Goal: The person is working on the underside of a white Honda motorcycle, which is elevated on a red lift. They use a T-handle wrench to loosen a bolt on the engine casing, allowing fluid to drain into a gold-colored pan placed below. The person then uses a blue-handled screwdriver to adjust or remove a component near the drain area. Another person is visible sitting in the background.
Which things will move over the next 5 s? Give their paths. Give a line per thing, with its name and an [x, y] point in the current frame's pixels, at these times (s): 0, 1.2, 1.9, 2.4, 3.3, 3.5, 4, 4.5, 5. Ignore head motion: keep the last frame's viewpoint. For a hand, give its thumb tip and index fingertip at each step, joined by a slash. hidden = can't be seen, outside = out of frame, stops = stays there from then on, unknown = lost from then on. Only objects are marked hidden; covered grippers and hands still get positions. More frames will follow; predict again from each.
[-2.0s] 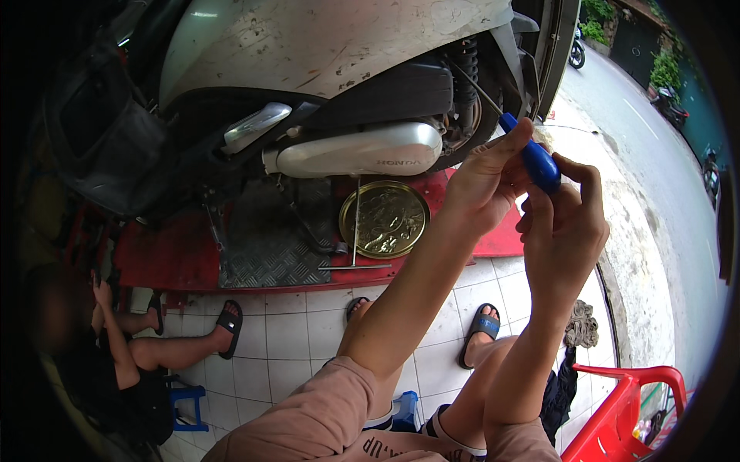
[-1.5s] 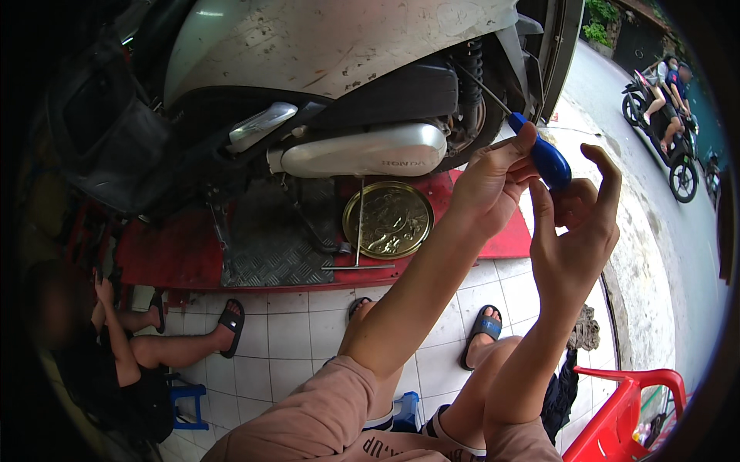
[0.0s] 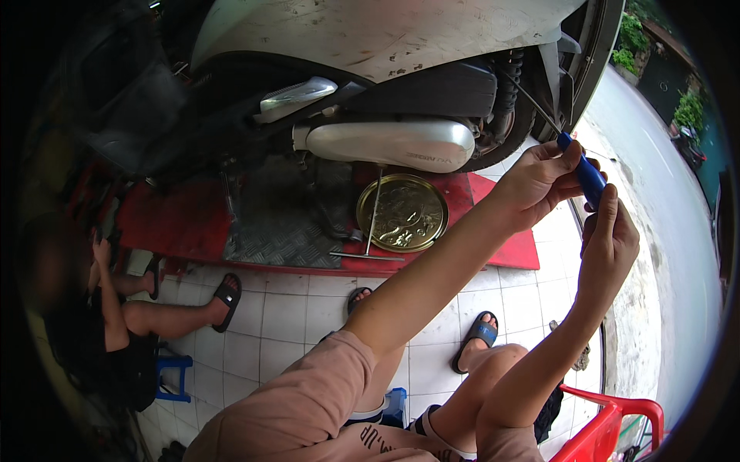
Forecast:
blue-handled screwdriver: [565, 142] [561, 143] [562, 141] [556, 141] [570, 126] [577, 167] [515, 252] [508, 262] [482, 256]
small dark screw: hidden hidden hidden hidden hidden hidden hidden [429, 213] [393, 198]
left hand: [570, 141]/[584, 155] [568, 152]/[580, 147] [558, 141]/[571, 149] [554, 142]/[568, 157] [419, 186]/[423, 189] [401, 206]/[402, 206] [420, 224]/[419, 219] [427, 211]/[428, 211] [392, 202]/[395, 198]
right hand: [607, 185]/[601, 191] [577, 172]/[588, 173] [577, 165]/[583, 165] [564, 139]/[556, 168] [574, 135]/[584, 162] [582, 160]/[577, 187] [513, 248]/[521, 271] [506, 261]/[516, 271] [478, 255]/[493, 267]

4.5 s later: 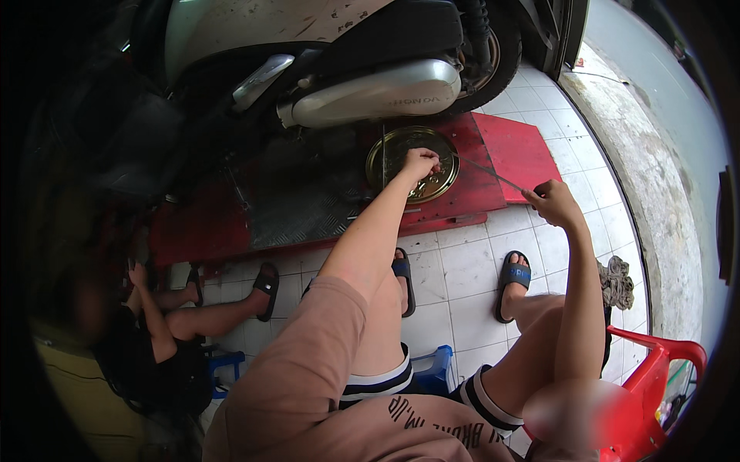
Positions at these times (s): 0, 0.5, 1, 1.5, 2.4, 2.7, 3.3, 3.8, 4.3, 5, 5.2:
blue-handled screwdriver: [527, 194] [494, 190] [493, 187] [497, 187] [497, 184] [485, 174] [464, 152] [433, 139] [448, 139] [428, 135] [437, 132]
small dark screw: [439, 161] [395, 151] [388, 147] [389, 145] [391, 125] [399, 76] [403, 64] hidden hidden hidden hidden
left hand: [437, 158]/[438, 158] [393, 155]/[396, 151] [382, 150]/[385, 144] [385, 146]/[389, 140] [387, 125]/[393, 119] [400, 83]/[398, 70] [414, 76]/[399, 57] [423, 114]/[441, 121] [443, 119]/[456, 122] [434, 133]/[449, 133] [433, 134]/[452, 130]
right hand: [524, 193]/[537, 203] [489, 189]/[509, 201] [491, 186]/[514, 198] [493, 187]/[516, 200] [503, 185]/[510, 193] [486, 184]/[488, 188] [467, 160]/[474, 168] [442, 142]/[424, 149] [454, 179]/[465, 165] [436, 175]/[463, 157] [442, 178]/[467, 165]

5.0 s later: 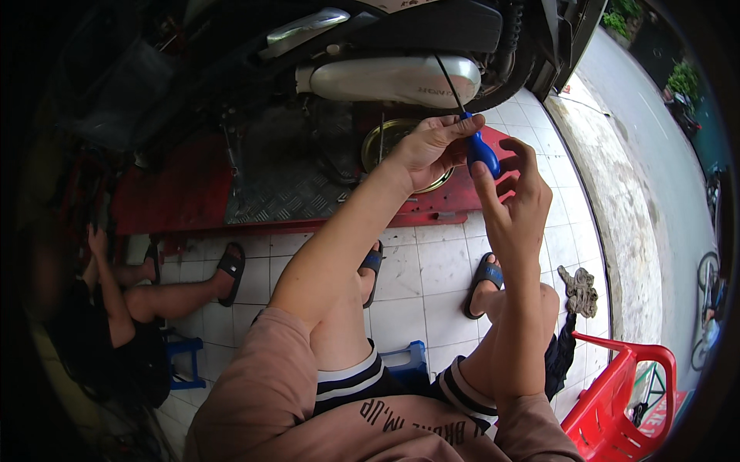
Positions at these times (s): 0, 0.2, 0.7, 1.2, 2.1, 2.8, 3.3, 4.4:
right hand: [481, 160]/[501, 150] [477, 165]/[497, 158] [470, 168]/[493, 160] [469, 163]/[499, 159] [474, 165]/[494, 163] [475, 163]/[496, 157] [485, 160]/[466, 175] [496, 143]/[482, 162]

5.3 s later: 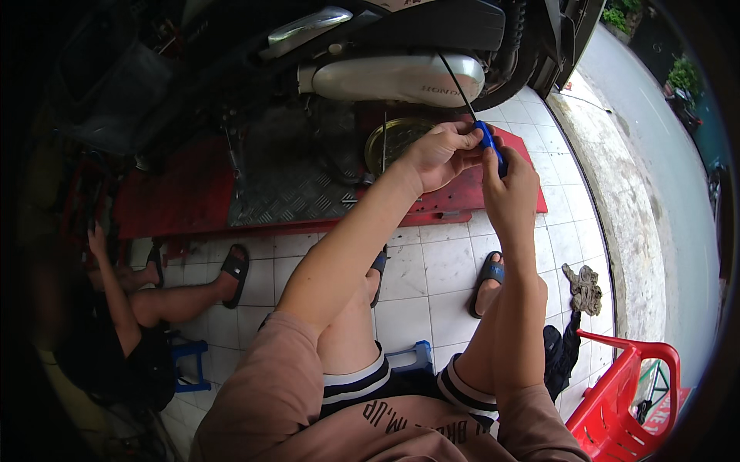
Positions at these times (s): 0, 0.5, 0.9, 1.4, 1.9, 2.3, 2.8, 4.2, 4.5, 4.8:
blue-handled screwdriver: [481, 127] [481, 132] [490, 127] [484, 132] [496, 153] [506, 158] [495, 178] [452, 180] [433, 160] [424, 143]
small dark screw: hidden hidden hidden hidden hidden hidden [404, 109] [377, 88] [383, 49] [377, 52]
left hand: [480, 130]/[491, 132] [475, 120]/[489, 130] [447, 104]/[457, 116] [430, 162]/[432, 164] [445, 179]/[449, 176] [448, 177]/[451, 175] [399, 109]/[403, 110] [375, 90]/[378, 83] [383, 63]/[380, 47] [381, 56]/[377, 40]
right hand: [486, 147]/[495, 154] [492, 135]/[484, 149] [499, 146]/[503, 153] [483, 135]/[472, 141] [502, 157]/[488, 162] [506, 164]/[500, 172] [497, 184]/[488, 193] [451, 187]/[455, 187] [442, 181]/[429, 165] [430, 163]/[421, 150]

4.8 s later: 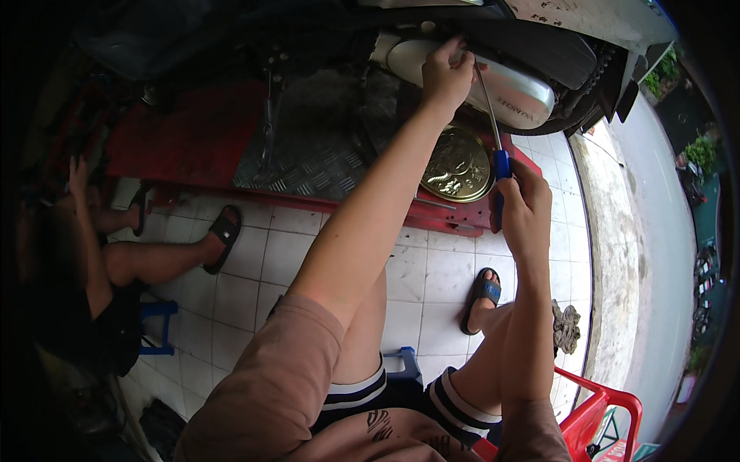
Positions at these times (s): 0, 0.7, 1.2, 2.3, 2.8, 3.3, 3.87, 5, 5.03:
blue-handled screwdriver: [502, 158] [509, 140] [485, 128] [500, 135] [498, 144] [498, 141] [489, 151] [513, 146] [513, 144]
left hand: [471, 52]/[468, 35] [465, 50]/[466, 51] [483, 111]/[495, 120] [507, 112]/[521, 123] [512, 123]/[521, 133] [508, 123]/[507, 128] [514, 130]/[503, 140] [516, 134]/[517, 138] [517, 134]/[520, 138]
right hand: [506, 181]/[494, 164] [508, 156]/[492, 156] [505, 142]/[486, 140] [494, 200]/[519, 190] [493, 188]/[522, 177] [491, 185]/[523, 184] [480, 183]/[498, 183] [524, 161]/[515, 167] [526, 161]/[514, 167]

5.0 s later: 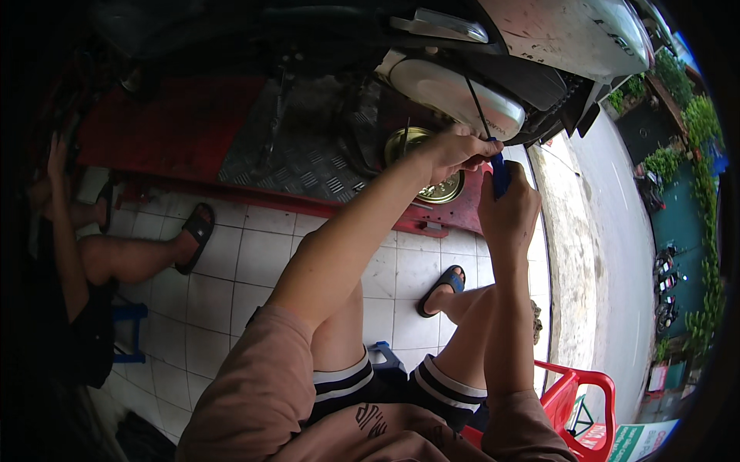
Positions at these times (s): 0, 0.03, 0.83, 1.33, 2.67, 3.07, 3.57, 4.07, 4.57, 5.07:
blue-handled screwdriver: [495, 156] [495, 155] [479, 140] [493, 143] [490, 146] [487, 144] [483, 146] [475, 147] [492, 141] [520, 175]
left hand: [497, 147]/[498, 150] [498, 147]/[500, 150] [480, 129]/[492, 139] [487, 140]/[498, 144] [487, 134]/[494, 141] [487, 134]/[493, 140] [484, 131]/[488, 138] [479, 131]/[482, 133] [492, 126]/[496, 132] [523, 165]/[526, 172]
right hand: [504, 168]/[496, 173] [506, 169]/[495, 173] [494, 146]/[480, 158] [506, 156]/[496, 160] [496, 156]/[482, 170] [487, 156]/[476, 170] [491, 155]/[480, 164] [467, 162]/[480, 163] [495, 151]/[487, 156] [518, 186]/[514, 191]

